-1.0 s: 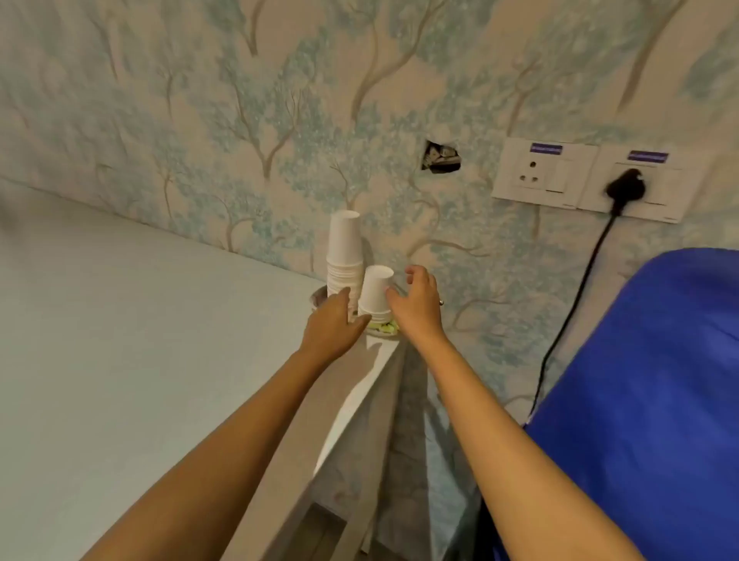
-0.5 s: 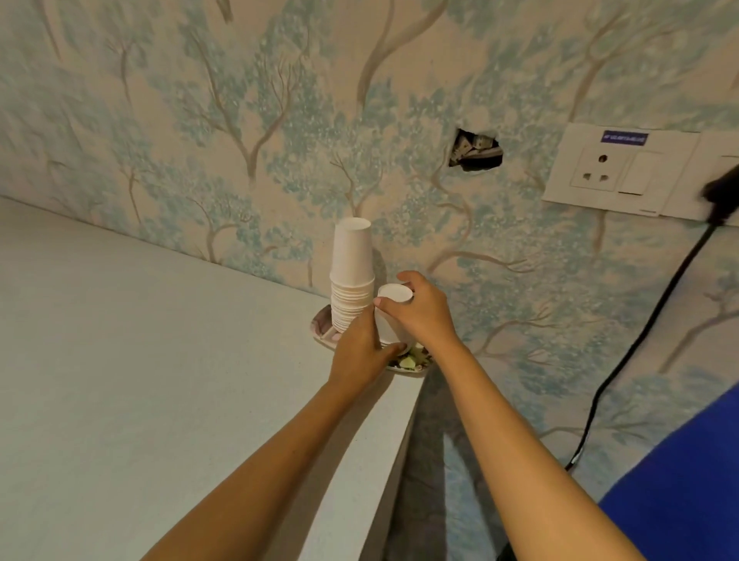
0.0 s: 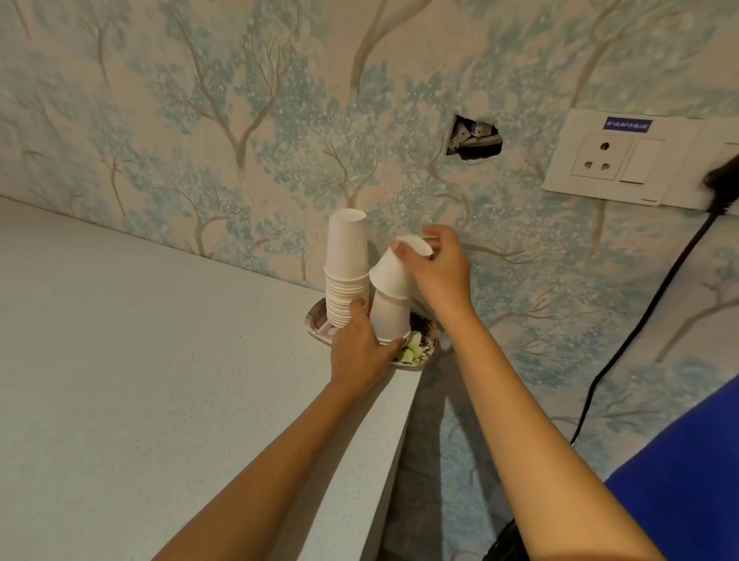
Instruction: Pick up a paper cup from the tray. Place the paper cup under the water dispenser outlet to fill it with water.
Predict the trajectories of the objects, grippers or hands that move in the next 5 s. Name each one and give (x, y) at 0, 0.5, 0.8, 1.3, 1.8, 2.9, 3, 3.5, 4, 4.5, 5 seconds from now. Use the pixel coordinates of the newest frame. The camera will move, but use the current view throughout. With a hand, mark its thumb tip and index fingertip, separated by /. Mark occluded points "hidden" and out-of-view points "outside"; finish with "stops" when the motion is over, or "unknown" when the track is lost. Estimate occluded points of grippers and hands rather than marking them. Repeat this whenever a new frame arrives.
white paper cup: (400, 266) (424, 287) (440, 366) outside outside outside outside outside outside stops
left hand: (411, 334)/(371, 303) (376, 322)/(374, 307) (465, 387)/(432, 327) outside outside outside outside outside outside outside outside
right hand: (397, 240)/(423, 229) (436, 305)/(405, 302) (453, 362)/(416, 360) outside outside outside outside outside outside outside outside

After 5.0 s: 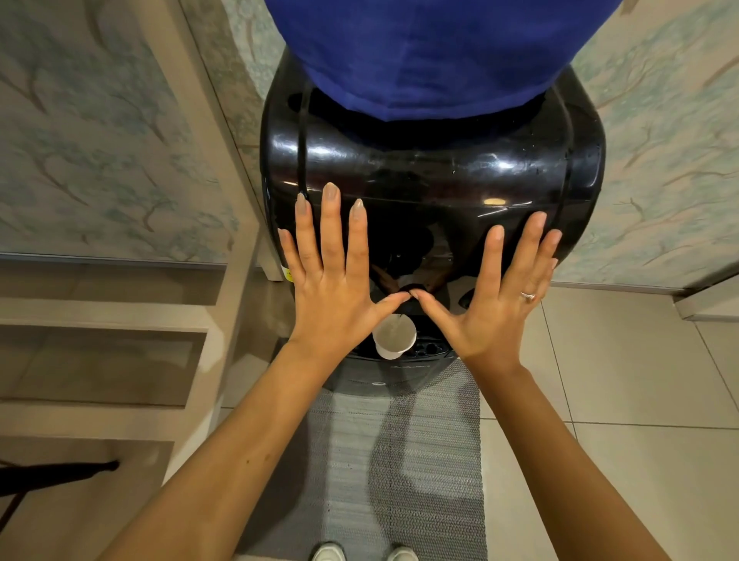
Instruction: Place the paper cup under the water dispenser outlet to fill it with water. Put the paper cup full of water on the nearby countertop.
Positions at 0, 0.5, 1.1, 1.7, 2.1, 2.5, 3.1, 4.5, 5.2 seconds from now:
left hand: (414, 287)/(351, 196) (412, 288)/(349, 202) (412, 288)/(349, 200) (412, 288)/(350, 201) (415, 289)/(348, 203) (405, 299)/(348, 204) (392, 354)/(371, 323) unknown
right hand: (416, 282)/(511, 224) (416, 281)/(507, 225) (416, 282)/(508, 224) (417, 282)/(512, 225) (416, 283)/(509, 226) (416, 299)/(503, 228) (384, 364)/(409, 330) unknown

